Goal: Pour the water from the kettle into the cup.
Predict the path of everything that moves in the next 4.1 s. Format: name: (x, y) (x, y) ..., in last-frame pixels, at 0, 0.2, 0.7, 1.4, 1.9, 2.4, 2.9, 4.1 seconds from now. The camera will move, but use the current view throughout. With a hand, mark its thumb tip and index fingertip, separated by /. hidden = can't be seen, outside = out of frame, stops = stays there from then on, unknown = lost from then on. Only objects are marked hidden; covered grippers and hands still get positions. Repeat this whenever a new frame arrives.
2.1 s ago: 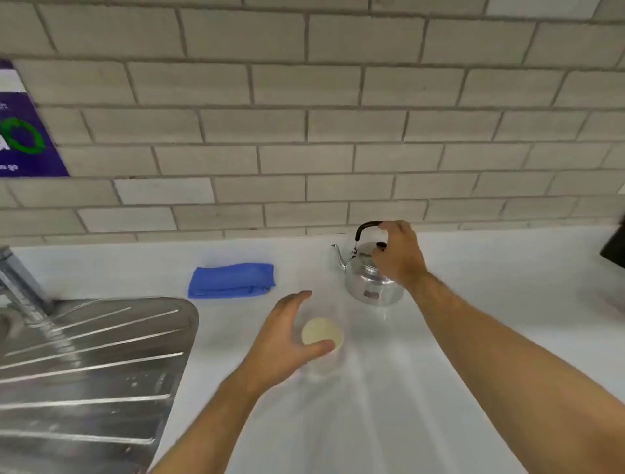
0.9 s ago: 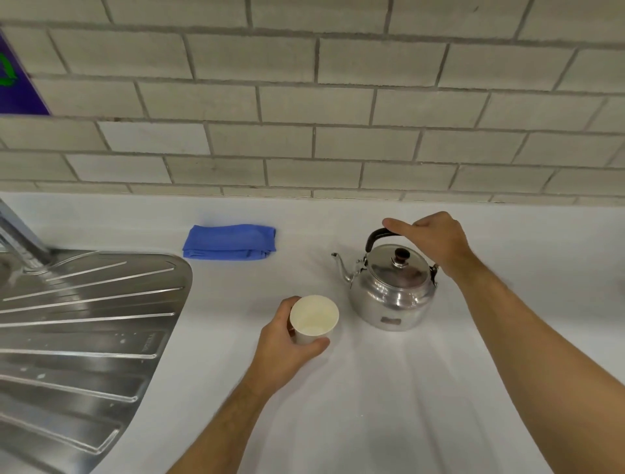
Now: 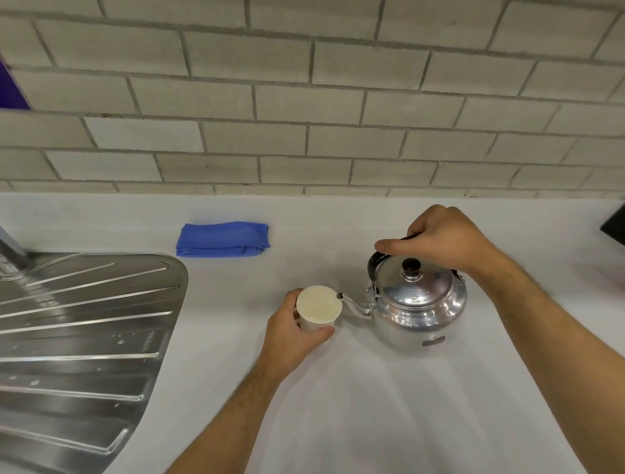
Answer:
silver kettle with black handle: (417, 304) (419, 304) (425, 302) (429, 297) (430, 293) (431, 291) (428, 291) (385, 240)
right hand: (378, 248)/(432, 250) (375, 252)/(431, 250) (375, 253)/(431, 252) (375, 253)/(431, 247) (373, 251)/(429, 244) (371, 250)/(427, 243) (373, 249)/(429, 239) (378, 181)/(397, 197)

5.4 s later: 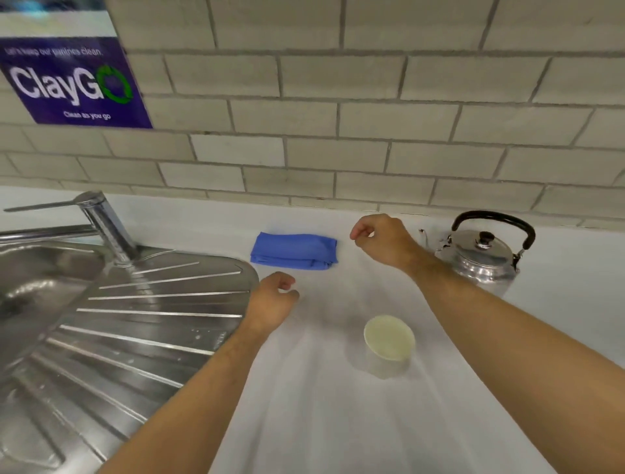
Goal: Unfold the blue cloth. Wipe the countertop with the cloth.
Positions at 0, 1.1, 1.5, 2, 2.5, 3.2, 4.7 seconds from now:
blue cloth: (295, 250) (287, 237) (299, 244) (355, 352) outside outside (322, 467)
left hand: (294, 293)/(293, 281) (257, 236)/(260, 229) (287, 243)/(283, 223) (299, 314)/(311, 310) (325, 449)/(324, 448) (318, 442)/(310, 410) (314, 451)/(300, 391)
right hand: (362, 238)/(351, 240) (304, 219)/(302, 225) (302, 205)/(297, 210) (385, 317)/(396, 317) (462, 441)/(430, 427) (437, 454)/(443, 419) (326, 459)/(359, 404)

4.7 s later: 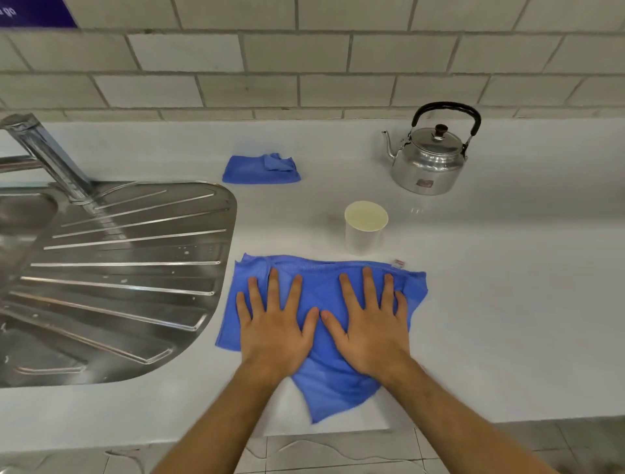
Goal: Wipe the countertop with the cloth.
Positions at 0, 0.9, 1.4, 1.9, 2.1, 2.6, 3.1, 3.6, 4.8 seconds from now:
blue cloth: (322, 321) (285, 319) (288, 253) (279, 256) (293, 230) (321, 205) (311, 264) (392, 316) (430, 263)
left hand: (314, 309)/(295, 273) (326, 323)/(315, 280) (319, 250)/(301, 224) (309, 247)/(289, 221) (322, 224)/(308, 201) (344, 207)/(338, 184) (339, 266)/(315, 238) (435, 317)/(408, 276) (310, 234)/(300, 211)
right hand: (326, 312)/(345, 275) (381, 302)/(363, 302) (398, 270)/(407, 245) (414, 252)/(419, 228) (413, 247)/(414, 230) (414, 246)/(417, 227) (414, 249)/(415, 228) (444, 273)/(429, 253) (421, 254)/(405, 230)

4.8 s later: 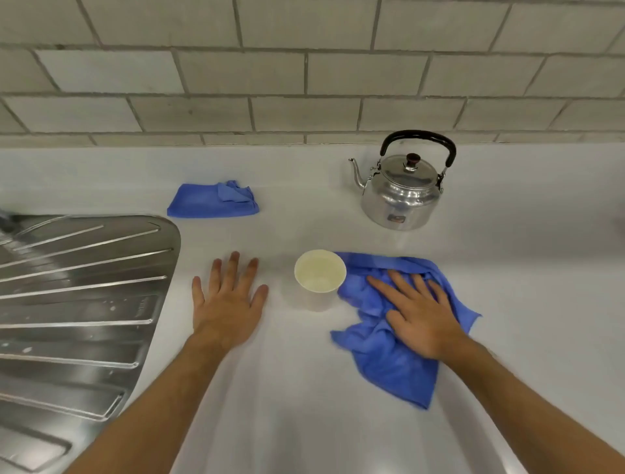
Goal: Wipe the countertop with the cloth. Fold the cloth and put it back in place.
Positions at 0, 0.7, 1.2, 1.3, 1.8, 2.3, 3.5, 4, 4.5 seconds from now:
blue cloth: (400, 319) (337, 231) (330, 231) (323, 227) (387, 268) (432, 303) (340, 434) (215, 422) (245, 398)
left hand: (261, 284)/(251, 255) (262, 284)/(251, 253) (261, 283)/(252, 252) (262, 283)/(252, 251) (263, 283)/(253, 252) (262, 284)/(254, 255) (225, 320)/(231, 292) (166, 333)/(189, 302) (212, 295)/(211, 293)
right hand: (389, 309)/(373, 277) (306, 231)/(303, 210) (304, 227)/(299, 206) (291, 230)/(288, 207) (365, 271)/(360, 245) (395, 290)/(400, 256) (265, 428)/(289, 363) (158, 437)/(158, 385) (344, 350)/(352, 334)

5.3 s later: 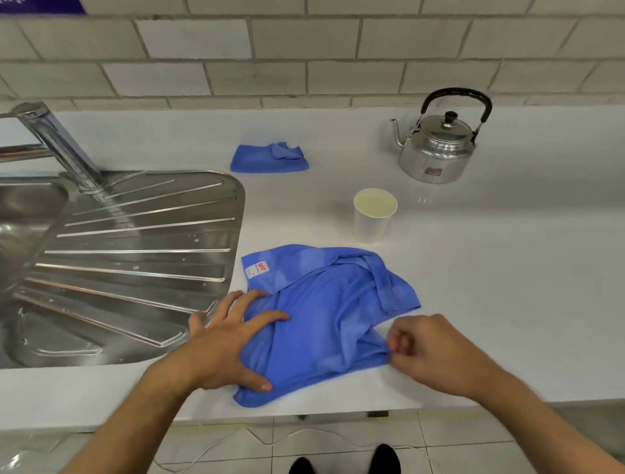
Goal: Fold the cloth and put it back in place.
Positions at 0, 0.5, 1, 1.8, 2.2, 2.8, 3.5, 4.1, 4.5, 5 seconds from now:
blue cloth: (320, 316) (313, 322) (329, 345) (342, 303) (338, 286) (351, 221) (270, 164) (275, 154) (268, 150) (267, 156)
left hand: (272, 391)/(288, 315) (259, 276)/(262, 277) (240, 392)/(246, 390) (284, 267)/(297, 262) (332, 262)/(330, 235) (338, 223)/(330, 177) (254, 125)/(269, 121) (239, 137)/(242, 137) (229, 141)/(241, 136) (231, 166)/(247, 159)
right hand: (397, 358)/(397, 361) (403, 266)/(397, 264) (427, 381)/(411, 377) (376, 258)/(385, 249) (367, 254)/(343, 228) (374, 195)/(369, 185) (292, 168)/(283, 163) (297, 123)/(293, 123) (299, 130)/(291, 131) (301, 155)/(291, 155)

